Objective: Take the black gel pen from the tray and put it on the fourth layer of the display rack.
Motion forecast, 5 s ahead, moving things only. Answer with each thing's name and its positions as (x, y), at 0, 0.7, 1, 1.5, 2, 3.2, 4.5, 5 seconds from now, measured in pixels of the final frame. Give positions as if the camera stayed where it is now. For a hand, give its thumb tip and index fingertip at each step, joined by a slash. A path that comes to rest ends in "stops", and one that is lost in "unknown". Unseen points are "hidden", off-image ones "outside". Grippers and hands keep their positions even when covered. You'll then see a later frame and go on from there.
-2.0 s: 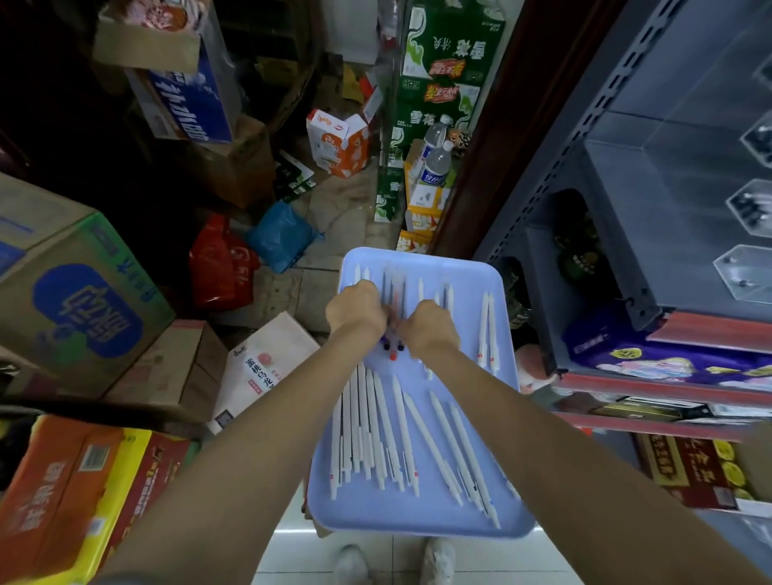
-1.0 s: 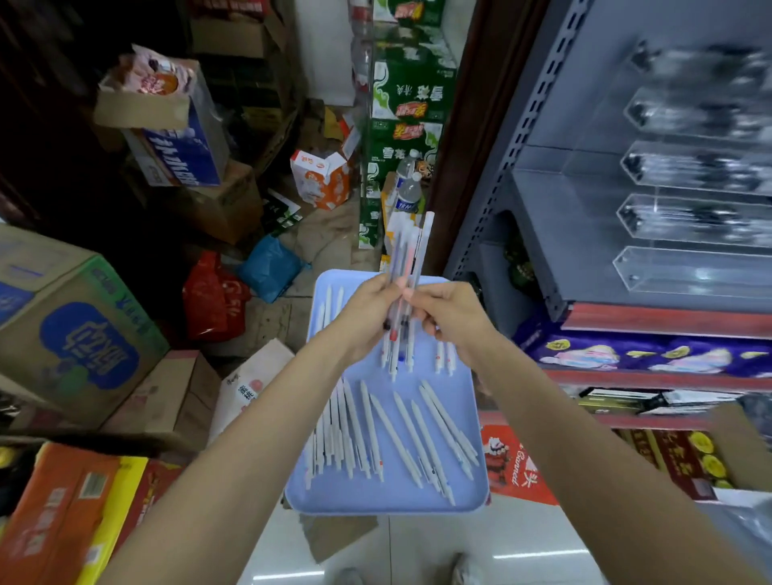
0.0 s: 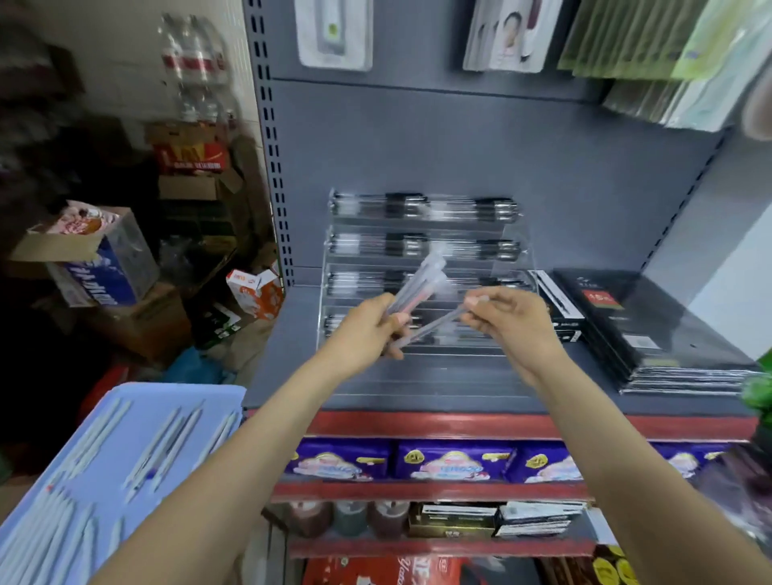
bunch of translucent gel pens: (414, 293) (443, 275) (463, 289) (471, 276) (483, 290) (449, 289) (477, 295) (456, 287)
left hand: (404, 313)/(410, 315) (436, 305)/(430, 309) (446, 310)/(434, 312) (462, 290)/(447, 292) (462, 309)/(470, 310) (438, 309)/(433, 310) (467, 312)/(455, 320) (444, 301)/(449, 307)
right hand: (469, 301)/(464, 298) (533, 293)/(538, 286) (527, 311)/(528, 297) (526, 311)/(522, 300) (542, 293)/(541, 274) (525, 313)/(528, 296) (506, 295)/(504, 279) (521, 305)/(521, 295)

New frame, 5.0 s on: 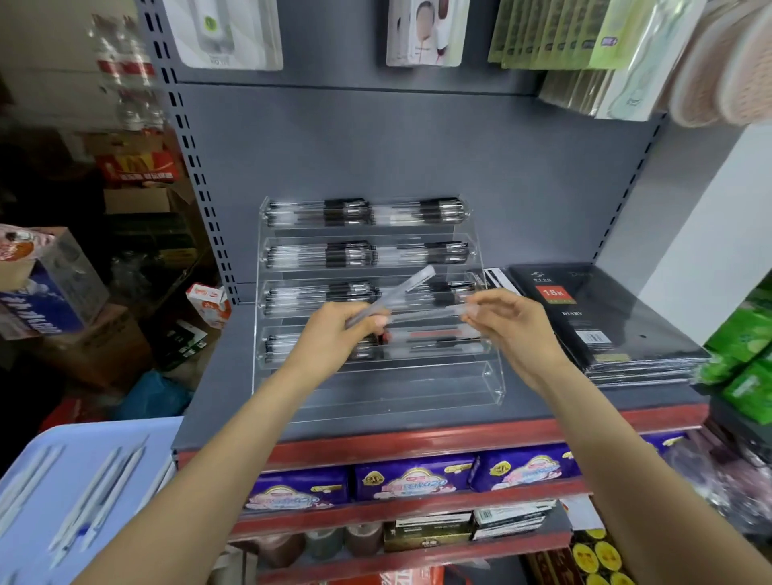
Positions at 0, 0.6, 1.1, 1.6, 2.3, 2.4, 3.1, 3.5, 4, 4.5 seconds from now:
bunch of translucent gel pens: (393, 300) (416, 325) (416, 324) (443, 331) (436, 338) stops
clear pen with blue tip: (94, 501) (94, 501) (94, 501) (94, 501) (94, 501) (94, 501) (94, 501) (94, 501) (94, 501) (82, 486)
left hand: (385, 316)/(392, 320) (394, 334)/(390, 342) (394, 330)/(391, 335) (415, 318)/(427, 324) (400, 344)/(409, 331) (401, 342)/(411, 327) (399, 341)/(406, 329) (298, 372)/(299, 372) (18, 528)/(38, 518) (95, 495)/(89, 497)
right hand: (466, 313)/(465, 303) (487, 327)/(476, 327) (473, 327)/(457, 325) (500, 320)/(492, 297) (481, 340)/(463, 327) (480, 336)/(464, 325) (480, 336)/(467, 324) (343, 379)/(335, 367) (75, 527)/(90, 498) (127, 510)/(160, 487)

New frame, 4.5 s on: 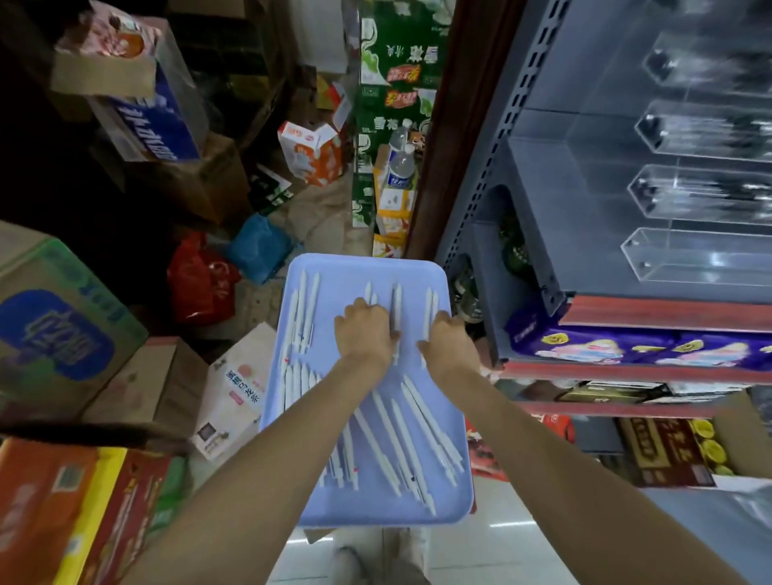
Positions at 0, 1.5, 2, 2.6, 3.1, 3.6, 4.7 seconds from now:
clear pen with blue tip: (373, 314) (512, 217) outside outside outside outside hidden
bunch of white pens: (431, 316) (538, 232) outside outside outside outside outside
left hand: (389, 324)/(376, 324) (516, 256)/(506, 264) (768, 204)/outside outside/(771, 202) outside outside outside
right hand: (420, 341)/(440, 325) (513, 266)/(517, 249) (771, 214)/outside outside outside outside outside

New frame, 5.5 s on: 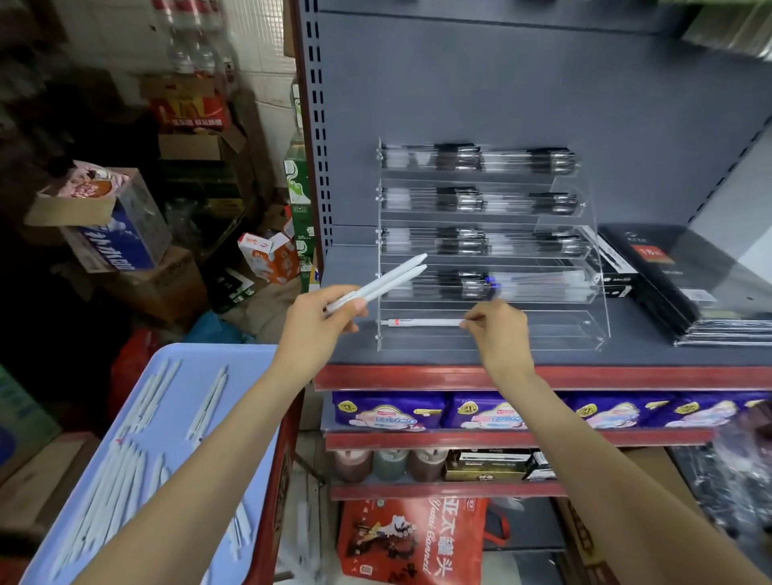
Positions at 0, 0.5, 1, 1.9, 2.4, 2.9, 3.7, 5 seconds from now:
bunch of white pens: (378, 285) (409, 292) (411, 290) (393, 283) (438, 324) (423, 329) (428, 334) (428, 334)
bunch of white pens: (209, 405) (209, 405) (209, 405) (209, 405) (209, 405) (209, 405) (209, 405) (233, 323)
left hand: (357, 297)/(369, 296) (389, 301)/(400, 300) (378, 293)/(387, 286) (376, 296)/(383, 283) (383, 308)/(369, 277) (383, 319)/(373, 293) (162, 400)/(171, 390) (215, 346)/(204, 350)
right hand: (465, 320)/(465, 323) (472, 308)/(471, 295) (498, 306)/(498, 299) (464, 311)/(464, 302) (487, 311)/(483, 307) (463, 332)/(464, 326) (224, 389)/(226, 377) (211, 336)/(214, 332)

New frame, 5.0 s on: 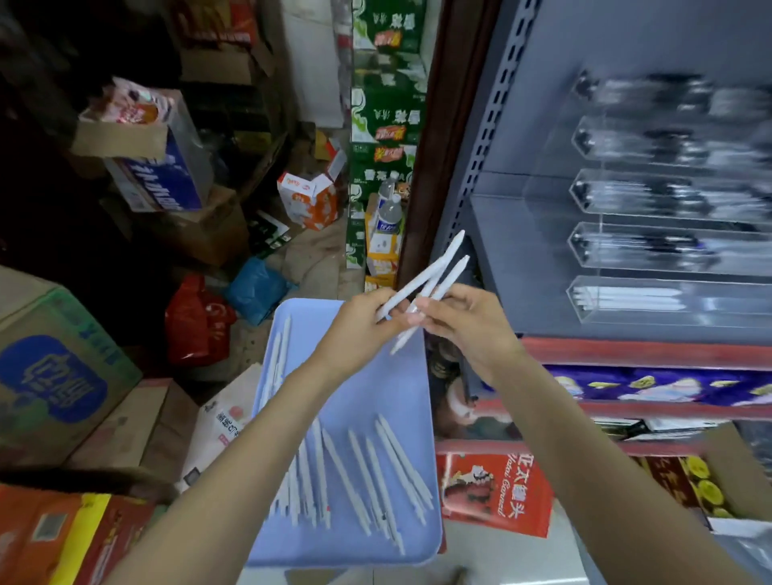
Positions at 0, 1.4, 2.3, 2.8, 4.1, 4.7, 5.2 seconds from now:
bunch of white pens: (428, 287) (617, 242) (607, 258) (606, 261) (621, 298) (646, 300) (646, 300)
white pen: (282, 350) (282, 350) (282, 350) (282, 350) (282, 350) (282, 350) (304, 342)
left hand: (419, 313)/(411, 318) (619, 273)/(609, 287) (622, 270)/(615, 283) (620, 274)/(614, 262) (616, 294)/(609, 279) (273, 381)/(282, 371) (280, 371)/(276, 362)
right hand: (417, 301)/(414, 297) (675, 302)/(673, 301) (698, 288)/(695, 282) (685, 281)/(676, 274) (676, 297)/(668, 293) (342, 383)/(333, 360) (303, 358)/(305, 349)

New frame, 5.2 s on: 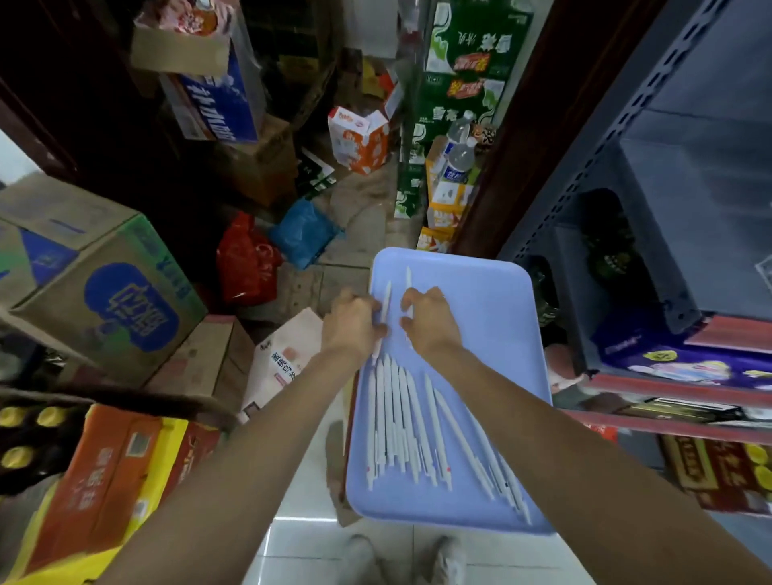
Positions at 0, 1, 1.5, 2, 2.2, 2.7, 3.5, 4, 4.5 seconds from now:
white pen: (409, 296) outside outside outside outside stops
white pen: (382, 316) outside outside outside outside outside outside outside outside
left hand: (381, 324)/(374, 314) (749, 269)/(737, 271) outside outside outside outside outside outside outside
right hand: (407, 313)/(406, 304) outside outside outside outside outside outside outside outside

